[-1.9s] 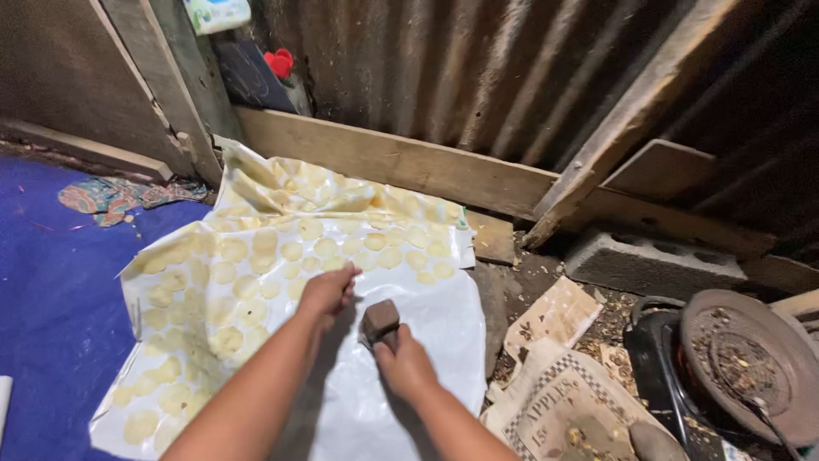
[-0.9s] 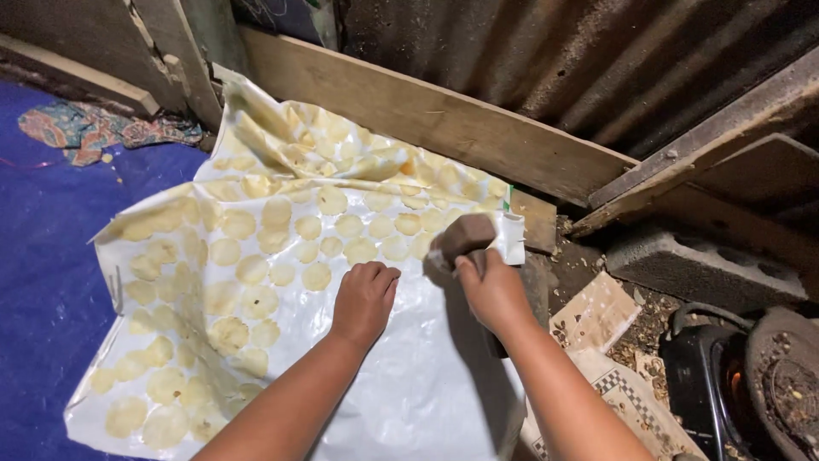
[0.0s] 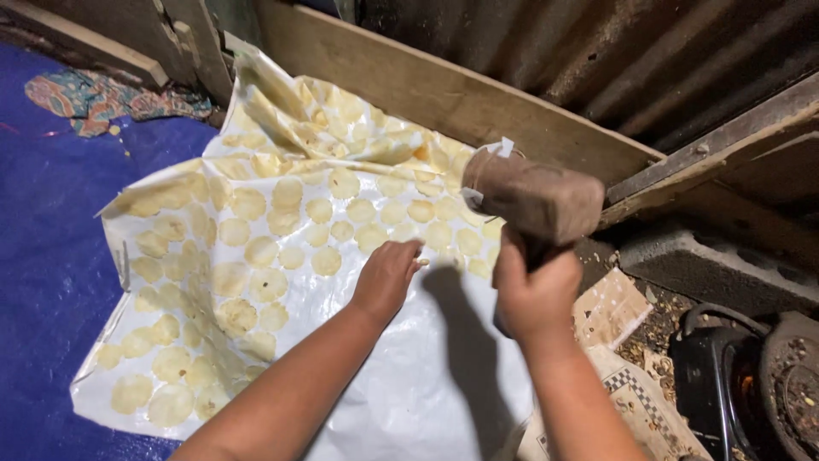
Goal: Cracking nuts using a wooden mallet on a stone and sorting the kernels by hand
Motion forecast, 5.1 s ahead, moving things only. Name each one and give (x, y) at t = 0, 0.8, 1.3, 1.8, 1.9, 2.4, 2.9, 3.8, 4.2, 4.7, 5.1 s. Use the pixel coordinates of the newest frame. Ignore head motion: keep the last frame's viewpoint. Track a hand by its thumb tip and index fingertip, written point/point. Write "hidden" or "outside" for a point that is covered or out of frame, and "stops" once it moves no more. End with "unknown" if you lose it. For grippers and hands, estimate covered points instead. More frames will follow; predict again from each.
brown square-headed mallet: (532, 220) (447, 264) (438, 260) (446, 241) (470, 218) (419, 246) (405, 266) (438, 215) (397, 244) (370, 262) (369, 248)
left hand: (419, 265)/(420, 246) (401, 270)/(398, 262) (376, 274)/(375, 269) (386, 266)/(386, 262) (388, 263)/(388, 259) (355, 277)/(367, 261) (357, 278)/(355, 257) (354, 279)/(345, 260) (329, 291)/(337, 276) (308, 272)/(309, 246) (304, 274)/(313, 252)
right hand: (502, 244)/(509, 256) (437, 285)/(452, 289) (429, 280)/(457, 272) (427, 255)/(449, 262) (446, 230)/(463, 248) (398, 264)/(422, 271) (398, 291)/(431, 272) (402, 241)/(411, 244) (372, 265)/(401, 275) (357, 286)/(388, 275) (358, 270)/(383, 266)

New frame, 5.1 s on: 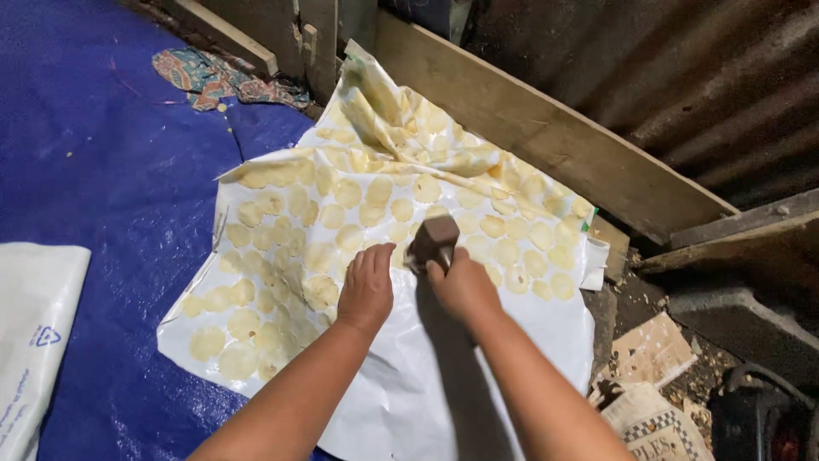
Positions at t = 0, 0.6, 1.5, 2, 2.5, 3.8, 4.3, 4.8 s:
brown square-headed mallet: (438, 248) (472, 352) (517, 351) (517, 351) (521, 333) (582, 313) stops
white plastic sheet with flattened chips: (381, 297) (381, 297) (381, 297) (381, 297) (381, 297) (505, 253) (480, 314) (480, 314)
right hand: (431, 267)/(451, 267) (472, 378)/(491, 369) outside outside (517, 354)/(529, 351) (796, 454)/(776, 442) outside outside

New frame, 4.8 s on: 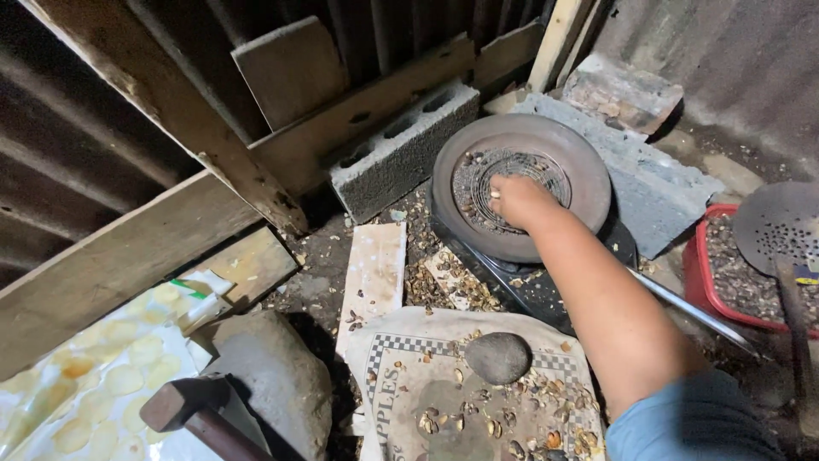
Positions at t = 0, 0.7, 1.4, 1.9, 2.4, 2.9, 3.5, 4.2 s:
round grey stone: (496, 357) (496, 357) (531, 426) (516, 442) (493, 436) (467, 429) stops
handful of roasted nuts: (495, 195) hidden hidden outside stops
right hand: (494, 201)/(497, 197) (473, 447)/(462, 432) (530, 448)/(525, 401) outside/(499, 416) outside/(480, 425) outside/(465, 424) outside/(459, 423) outside/(460, 417)

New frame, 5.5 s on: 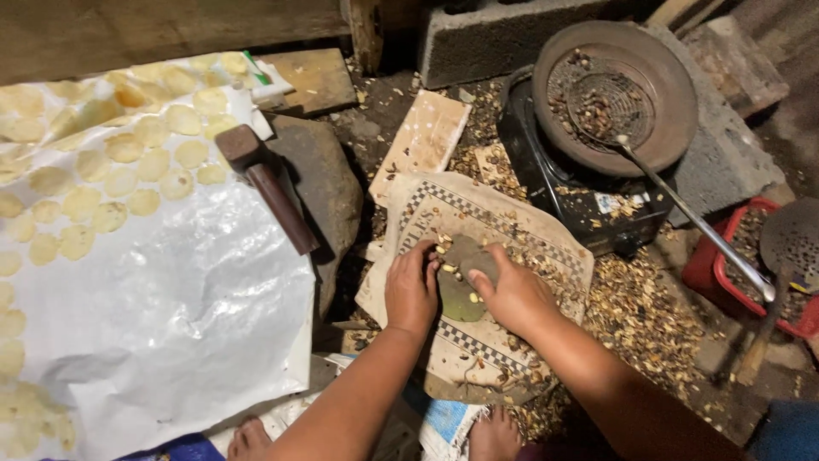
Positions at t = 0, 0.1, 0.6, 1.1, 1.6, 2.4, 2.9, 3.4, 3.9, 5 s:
round grey stone: (480, 268) (470, 265) (489, 264) (493, 265) (533, 272) (442, 305) (524, 279) (541, 291) stops
handful of roasted nuts: (450, 269) (450, 269) (450, 269) (450, 269) (450, 269) (450, 269) (450, 269) (450, 269) (451, 266) (418, 304)
left hand: (437, 264)/(432, 243) (434, 264)/(429, 244) (464, 295)/(446, 254) (474, 302)/(440, 255) (415, 293)/(404, 258) (433, 332)/(417, 311) (440, 327)/(435, 312) (420, 306)/(426, 298) (430, 262)/(434, 252) (407, 279)/(421, 279)
right hand: (468, 278)/(481, 254) (465, 282)/(478, 258) (490, 280)/(494, 246) (488, 276)/(498, 251) (527, 301)/(524, 260) (444, 317)/(459, 297) (516, 299)/(524, 259) (483, 295)/(483, 292) (457, 282)/(455, 279) (493, 278)/(486, 273)

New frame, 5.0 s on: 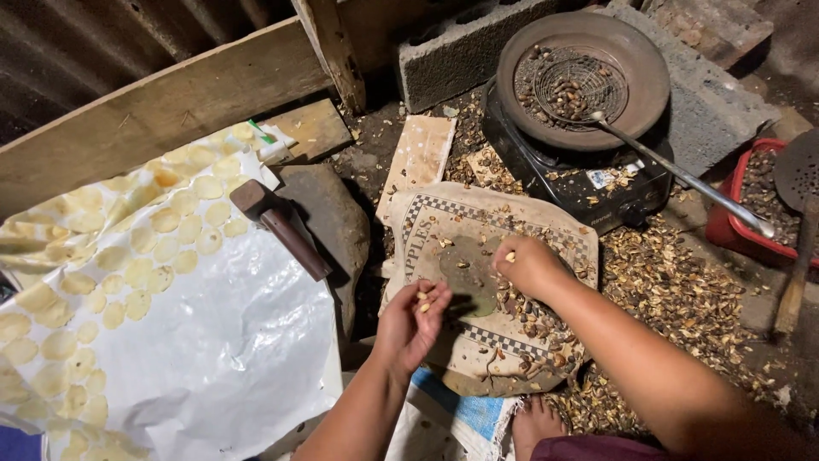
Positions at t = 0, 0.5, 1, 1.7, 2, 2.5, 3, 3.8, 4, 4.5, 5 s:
brown square-headed mallet: (276, 224) (276, 224) (260, 216) (237, 186) (241, 209) (244, 224) (249, 237) (227, 228) (170, 187) (216, 238) (211, 230)
white plastic sheet with flattened chips: (173, 314) (173, 314) (173, 314) (173, 314) (173, 314) (173, 314) (173, 314) (173, 314) (173, 314) (173, 314) (148, 354)
left hand: (417, 284)/(429, 282) (384, 216)/(395, 220) (225, 260)/(231, 256) (251, 235)/(247, 234) (241, 243)/(230, 239) (219, 264)/(216, 251) (215, 255)/(207, 244) (213, 264)/(213, 263) (231, 253)/(224, 253) (210, 288)/(200, 271) (225, 290)/(220, 280)
right hand: (497, 269)/(491, 266) (499, 228)/(493, 222) (260, 242)/(296, 212) (229, 211)/(262, 201) (235, 220)/(270, 222) (241, 242)/(274, 226) (248, 256)/(281, 230) (226, 246)/(264, 227) (164, 220)/(204, 218) (209, 255)/(246, 242) (205, 255)/(244, 244)

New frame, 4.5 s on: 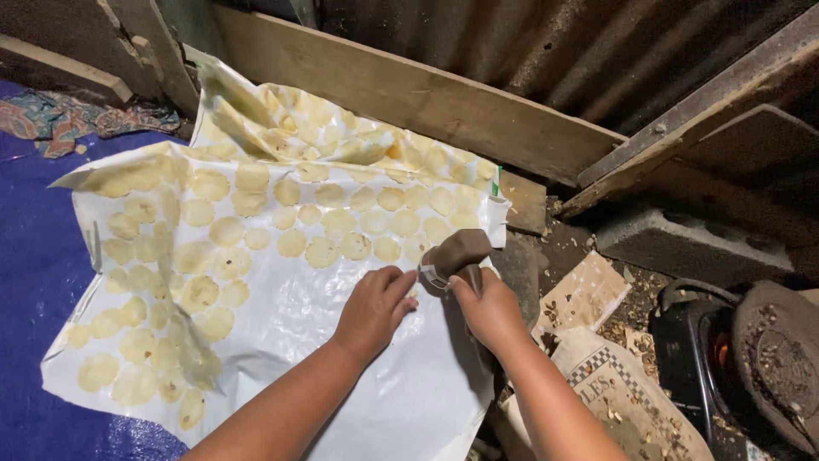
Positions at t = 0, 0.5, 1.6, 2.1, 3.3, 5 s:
brown square-headed mallet: (463, 265) (478, 263) (444, 268) (480, 223) (418, 269) (462, 350)
white plastic sheet with flattened chips: (282, 301) (280, 290) (279, 291) (279, 291) (282, 294) (449, 255)
left hand: (415, 298)/(414, 274) (425, 311)/(423, 295) (385, 276)/(387, 270) (403, 270)/(395, 265) (360, 279)/(343, 252) unknown
right hand: (450, 278)/(470, 281) (458, 281)/(478, 289) (436, 287)/(458, 287) (453, 247)/(466, 265) (411, 288)/(438, 282) outside

